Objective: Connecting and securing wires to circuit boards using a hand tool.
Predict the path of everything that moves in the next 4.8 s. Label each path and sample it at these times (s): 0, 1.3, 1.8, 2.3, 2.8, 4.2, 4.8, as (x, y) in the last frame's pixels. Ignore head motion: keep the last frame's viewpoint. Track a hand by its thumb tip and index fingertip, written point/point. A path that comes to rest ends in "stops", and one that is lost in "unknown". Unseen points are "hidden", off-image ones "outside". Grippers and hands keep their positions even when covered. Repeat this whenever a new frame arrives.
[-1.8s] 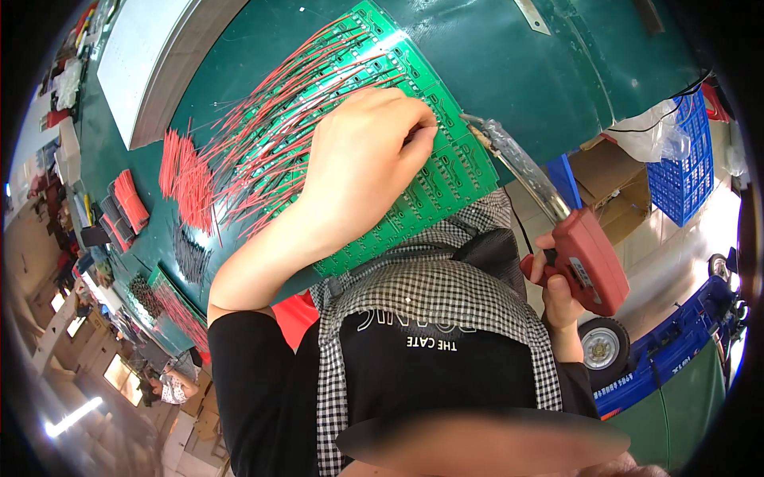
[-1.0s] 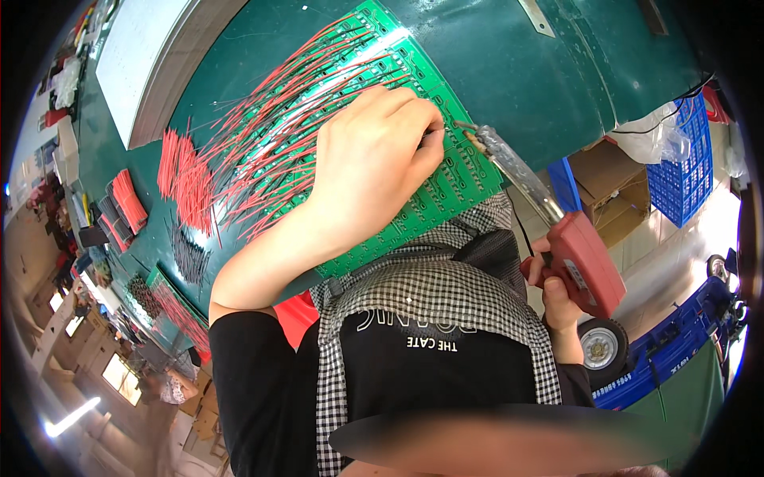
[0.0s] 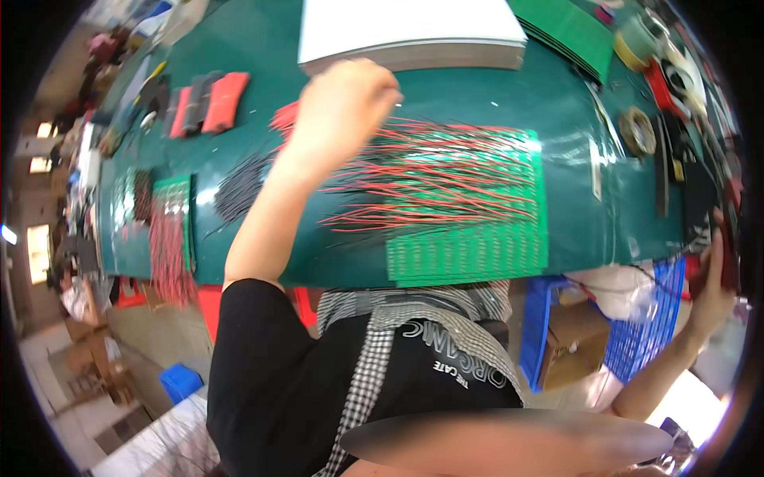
red soldering gun: (726, 244) (633, 291) (625, 298) (622, 307) (626, 300) (534, 270) (528, 274)
small bunch of red wires: hidden (284, 99) (292, 117) (294, 111) (282, 199) (436, 332) (435, 327)
left hand: (390, 104)/(385, 93) (285, 93)/(291, 84) (301, 106)/(300, 105) (303, 96)/(304, 98) (277, 190)/(287, 184) (475, 313)/(471, 330) (470, 312)/(463, 313)
right hand: (712, 235)/(723, 213) (611, 309)/(630, 292) (602, 315)/(623, 297) (597, 323)/(616, 305) (603, 320)/(621, 301) (475, 306)/(549, 251) (472, 307)/(543, 253)

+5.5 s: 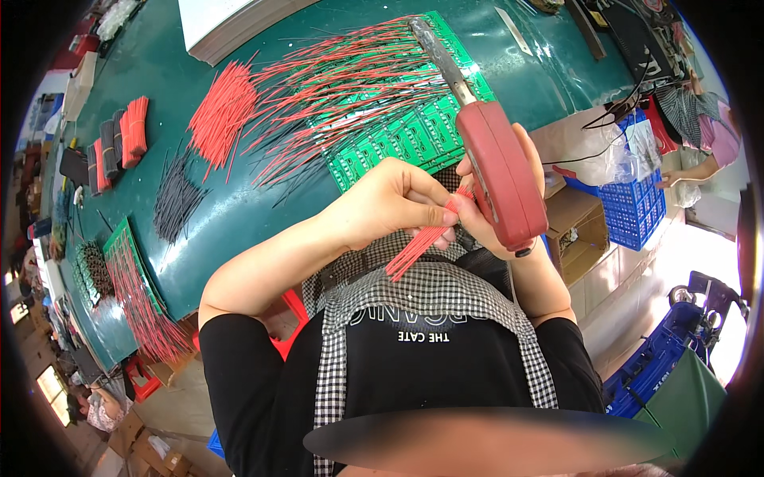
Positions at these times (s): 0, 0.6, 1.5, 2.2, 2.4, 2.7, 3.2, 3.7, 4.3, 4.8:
red soldering gun: (489, 141) (492, 173) (524, 248) (507, 239) (498, 244) (511, 239) (502, 239) (521, 242) (521, 244) (507, 241)
small bunch of red wires: (427, 235) (421, 230) (287, 204) (281, 208) (282, 210) (283, 210) (278, 207) (278, 202) stops
left hand: (453, 211)/(455, 216) (453, 212)/(459, 216) (336, 201)/(344, 177) (334, 199)/(341, 180) (333, 201)/(340, 179) (330, 205)/(341, 179) (331, 202)/(341, 177) (329, 201)/(342, 176) (342, 194)/(353, 170) (346, 187)/(348, 171)
right hand: (451, 202)/(506, 116) (493, 204)/(499, 145) (489, 292)/(500, 254) (482, 289)/(491, 232) (474, 285)/(487, 230) (481, 282)/(497, 227) (474, 286)/(489, 228) (488, 278)/(494, 240) (489, 284)/(490, 257) (485, 285)/(494, 235)

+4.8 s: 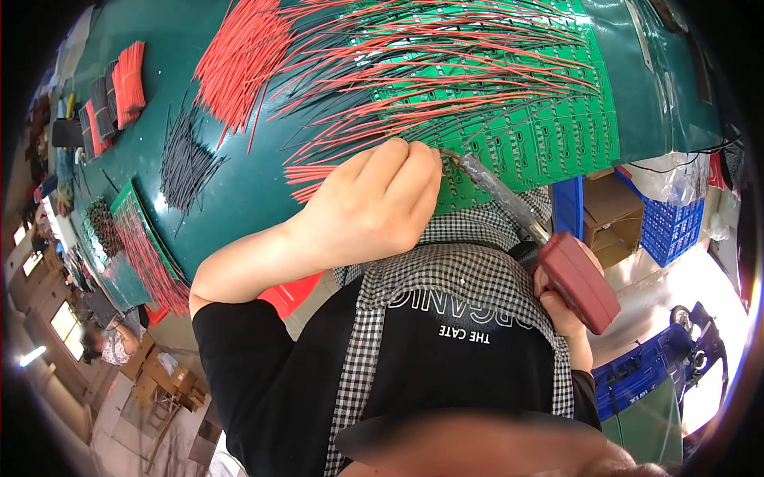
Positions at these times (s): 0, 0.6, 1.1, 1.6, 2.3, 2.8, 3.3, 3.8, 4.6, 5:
red soldering gun: (563, 256) (578, 257) (574, 258) (567, 254) (611, 261) (580, 258) (574, 260) (594, 255) (584, 256) (609, 253)
small bunch of red wires: (325, 181) (337, 181) (340, 178) (342, 180) (346, 190) (359, 171) (358, 170) (359, 170) (361, 162) (363, 161)
left hand: (411, 173)/(418, 156) (425, 174)/(448, 150) (432, 167)/(437, 149) (430, 165)/(437, 148) (444, 180)/(471, 160) (449, 165)/(463, 143) (447, 164)/(459, 147) (451, 176)/(482, 143) (448, 173)/(481, 139) (450, 170)/(487, 136)
right hand: (530, 295)/(552, 244) (537, 286)/(556, 252) (540, 286)/(558, 247) (531, 291)/(557, 240) (582, 306)/(582, 243) (543, 287)/(559, 249) (538, 302)/(572, 238) (557, 294)/(577, 236) (550, 292)/(570, 244) (574, 288)/(579, 238)

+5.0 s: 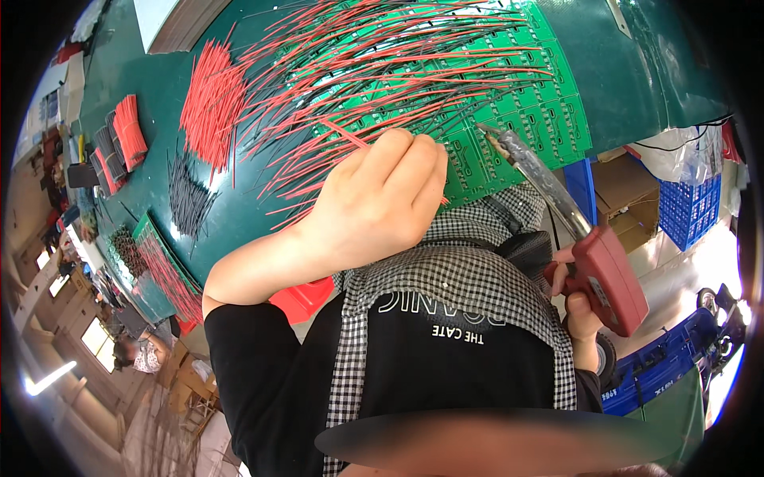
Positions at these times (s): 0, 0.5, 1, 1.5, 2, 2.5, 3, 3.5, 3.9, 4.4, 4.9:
red soldering gun: (599, 252) (591, 253) (600, 252) (599, 253) (615, 249) (589, 251) (626, 248) (603, 250) (618, 247) (617, 249) (640, 245)
small bunch of red wires: (320, 188) (332, 174) (334, 173) (345, 162) (347, 162) (345, 164) (342, 163) (352, 163) (352, 162) (351, 164) (324, 167)
left hand: (409, 183)/(437, 145) (434, 176)/(460, 138) (433, 173)/(460, 140) (455, 165)/(482, 131) (457, 157)/(472, 137) (448, 164)/(475, 130) (452, 158)/(481, 125) (469, 149)/(494, 121) (475, 145)/(487, 126) (468, 146)/(489, 119) (481, 127)/(505, 84)
right hand: (558, 293)/(567, 236) (547, 280)/(558, 257) (555, 287)/(577, 236) (556, 280)/(572, 248) (584, 295)/(592, 224) (555, 277)/(570, 243) (599, 295)/(599, 231) (562, 279)/(587, 235) (586, 289)/(595, 224) (579, 289)/(595, 232) (613, 291)/(618, 227)

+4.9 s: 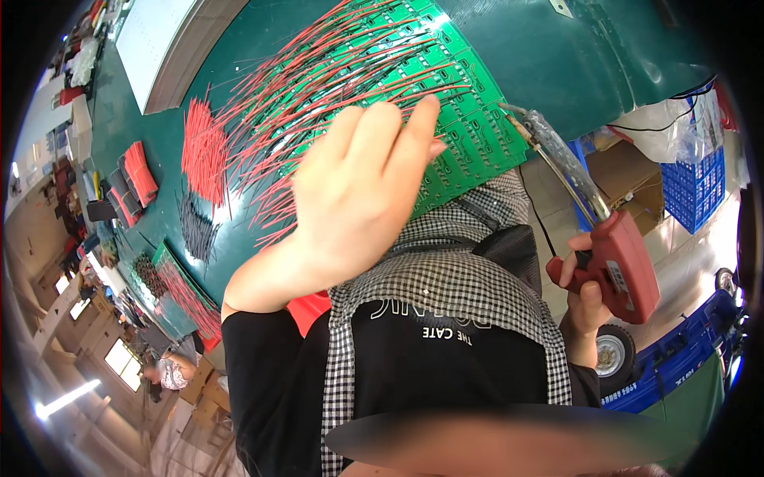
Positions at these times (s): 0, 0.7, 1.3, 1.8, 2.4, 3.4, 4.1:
red soldering gun: (615, 238) (589, 246) (573, 255) (604, 244) (593, 242) (637, 217) (629, 230)
small bunch of red wires: (289, 203) (323, 193) (323, 193) (322, 191) (333, 180) (340, 174) (340, 174)
left hand: (413, 150)/(425, 107) (428, 165)/(448, 131) (431, 160)/(445, 136) (430, 158)/(443, 132) (450, 143)/(471, 120) (264, 125)/(254, 115) (195, 204)/(191, 200)
right hand: (584, 290)/(592, 221) (548, 283)/(570, 233) (538, 297)/(572, 231) (573, 290)/(580, 219) (557, 285)/(585, 221) (615, 255)/(621, 212) (598, 267)/(614, 222)

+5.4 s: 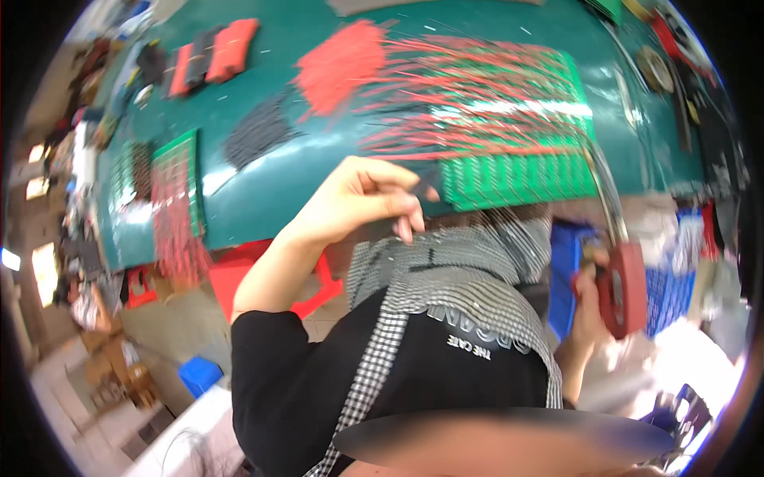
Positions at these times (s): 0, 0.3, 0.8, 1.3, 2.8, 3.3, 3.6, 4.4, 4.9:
red soldering gun: (624, 265) (525, 239) (559, 202) (555, 201) (566, 292) (561, 295) (561, 298) (564, 300) (569, 298)
small bunch of black wires: (400, 207) (455, 259) (479, 245) (465, 251) (371, 180) (367, 177) (367, 181) (365, 185) (369, 172)
left hand: (407, 199)/(420, 196) (487, 256)/(491, 261) (511, 245)/(514, 250) (516, 241)/(517, 240) (422, 206)/(447, 188) (426, 200)/(449, 182) (426, 205)/(449, 185) (429, 203)/(450, 185) (433, 205)/(458, 182)
right hand: (584, 277)/(607, 250) (534, 256)/(551, 219) (519, 244)/(553, 184) (517, 235)/(550, 184) (528, 317)/(544, 292) (519, 324)/(538, 291) (522, 327)/(536, 298) (521, 328)/(545, 292) (526, 319)/(534, 302)

